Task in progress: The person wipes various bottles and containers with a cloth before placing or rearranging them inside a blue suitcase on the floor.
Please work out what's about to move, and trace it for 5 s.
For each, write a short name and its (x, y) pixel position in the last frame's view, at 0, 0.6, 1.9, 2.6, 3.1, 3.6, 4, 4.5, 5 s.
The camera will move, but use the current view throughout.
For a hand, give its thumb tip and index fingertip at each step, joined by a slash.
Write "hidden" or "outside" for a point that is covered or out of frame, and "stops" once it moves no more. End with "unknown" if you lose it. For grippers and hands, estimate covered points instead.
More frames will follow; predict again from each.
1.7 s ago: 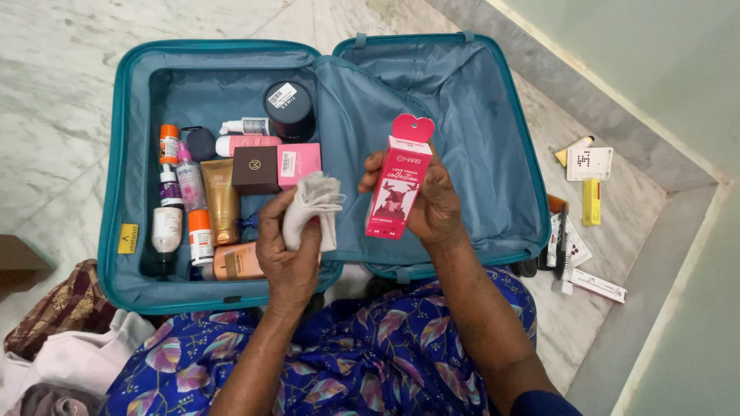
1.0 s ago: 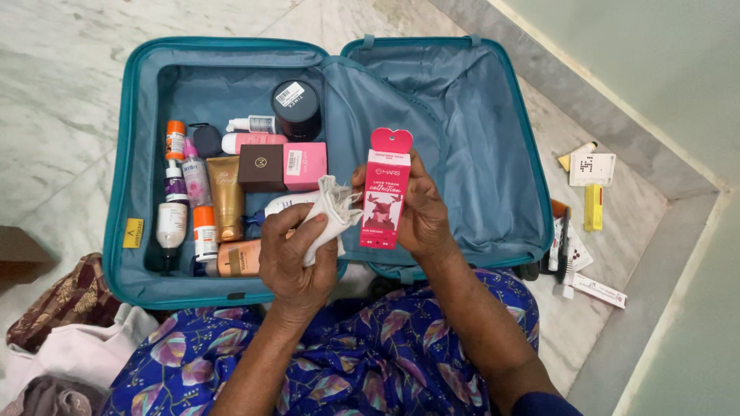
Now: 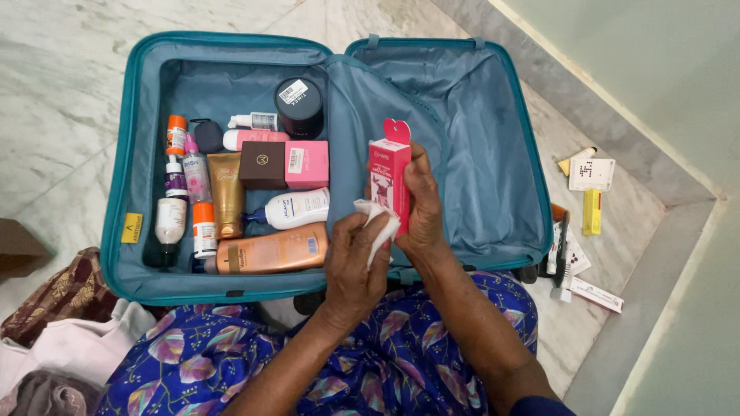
pink cosmetics carton with heart-shaped tab: (391, 184) (347, 205) (343, 216) (376, 180) (360, 193) (378, 170) (364, 172) (367, 207) (362, 207)
white wiping cloth: (378, 225) (313, 210) (297, 203) (365, 214) (341, 192) (358, 205) (344, 194) (337, 190) (342, 194)
left hand: (384, 240)/(382, 213) (325, 206)/(313, 177) (314, 209)/(273, 184) (375, 241)/(371, 204) (362, 217)/(355, 180) (386, 234)/(379, 200) (368, 227)/(374, 193) (365, 222)/(365, 191) (361, 217)/(324, 173)
right hand: (412, 167)/(397, 148) (363, 208)/(353, 165) (356, 207)/(343, 185) (406, 171)/(386, 158) (379, 181)/(364, 179) (406, 157)/(389, 153) (391, 169)/(370, 167) (373, 188)/(361, 181) (366, 186)/(354, 180)

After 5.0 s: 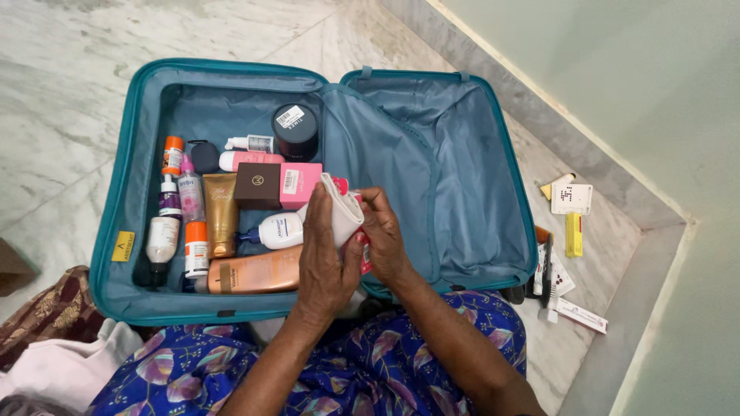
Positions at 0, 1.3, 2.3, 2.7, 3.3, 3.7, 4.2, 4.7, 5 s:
pink cosmetics carton with heart-shaped tab: (358, 225) (352, 222) (367, 197) (363, 194) (349, 221) (370, 192) (350, 217) (341, 225) (359, 202)
white wiping cloth: (340, 213) (334, 206) (343, 224) (354, 222) (324, 219) (365, 236) (331, 220) (312, 220) (350, 230)
left hand: (358, 235)/(324, 193) (341, 226)/(324, 190) (345, 226)/(339, 202) (354, 241)/(352, 211) (334, 221)/(327, 192) (367, 248)/(367, 221) (338, 224)/(335, 197) (323, 220)/(316, 191) (355, 240)/(352, 210)
right hand: (362, 205)/(351, 200) (363, 207)/(347, 192) (367, 201)/(371, 166) (369, 193)/(370, 169) (352, 212)/(350, 192) (378, 188)/(376, 173) (357, 206)/(351, 187) (341, 214)/(341, 194) (366, 197)/(365, 181)

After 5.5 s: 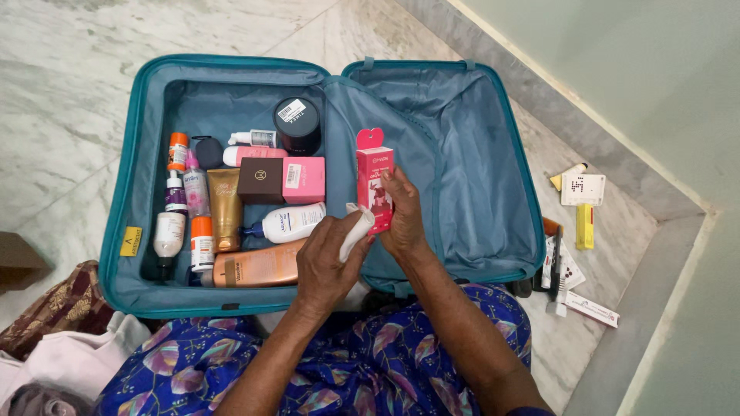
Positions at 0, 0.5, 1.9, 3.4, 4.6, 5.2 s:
pink cosmetics carton with heart-shaped tab: (375, 185) (379, 181) (363, 190) (380, 186) (347, 202) (353, 202)
white wiping cloth: (357, 229) (352, 227) (368, 235) (369, 235) (322, 217) (341, 223)
left hand: (370, 240)/(358, 210) (351, 231)/(347, 211) (367, 241)/(368, 222) (368, 239)/(366, 221) (327, 210)/(314, 187) (339, 220)/(339, 197)
right hand: (389, 172)/(377, 167) (389, 171)/(381, 167) (379, 180)/(364, 178) (403, 171)/(380, 168) (353, 193)/(351, 166) (358, 193)/(351, 170)

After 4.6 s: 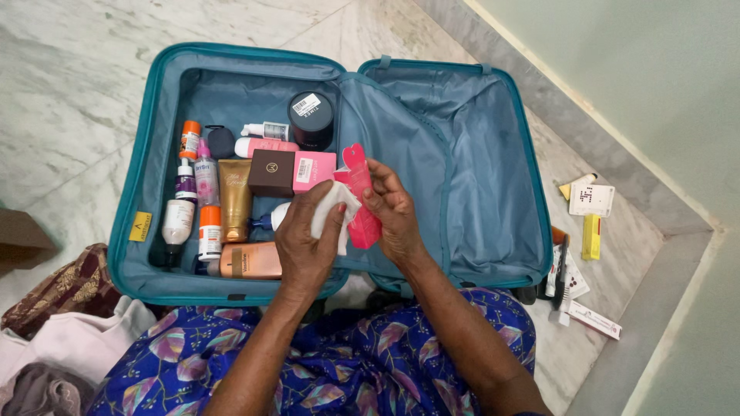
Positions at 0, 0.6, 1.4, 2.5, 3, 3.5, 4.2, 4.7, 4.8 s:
pink cosmetics carton with heart-shaped tab: (360, 199) (365, 199) (366, 197) (373, 190) (351, 213) (373, 189) (365, 207) (373, 196) (379, 190)
white wiping cloth: (335, 213) (354, 219) (357, 220) (361, 232) (326, 213) (377, 236) (347, 213) (378, 230) (385, 235)
left hand: (341, 206)/(329, 182) (352, 216)/(354, 193) (357, 219)/(357, 197) (363, 222)/(355, 203) (327, 203)/(319, 182) (375, 240)/(380, 220) (345, 202)/(344, 182) (376, 229)/(378, 207) (385, 238)/(388, 215)
right hand: (367, 190)/(365, 163) (371, 190)/(365, 167) (376, 187)/(367, 167) (384, 181)/(377, 163) (355, 200)/(346, 181) (383, 184)/(377, 164) (372, 198)/(360, 180) (387, 185)/(374, 170) (392, 182)/(379, 167)

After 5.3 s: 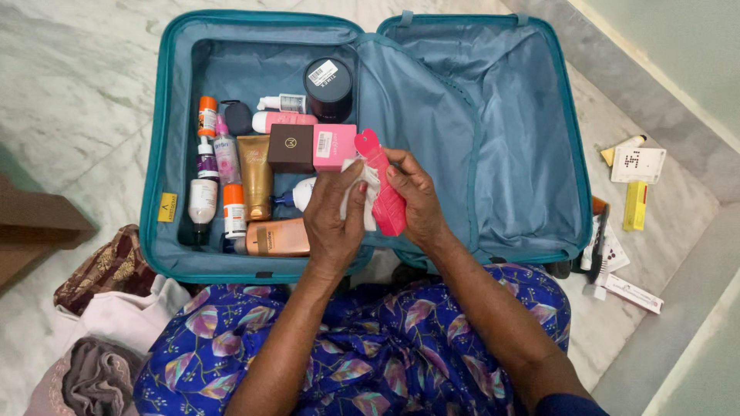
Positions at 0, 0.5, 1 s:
pink cosmetics carton with heart-shaped tab: (383, 186) (387, 169) (405, 157)
white wiping cloth: (361, 191) (378, 205) (366, 205)
left hand: (361, 185)/(359, 163) (387, 203)/(370, 172) (371, 203)/(359, 171)
right hand: (391, 169)/(378, 152) (399, 162)/(390, 147) (410, 168)/(400, 137)

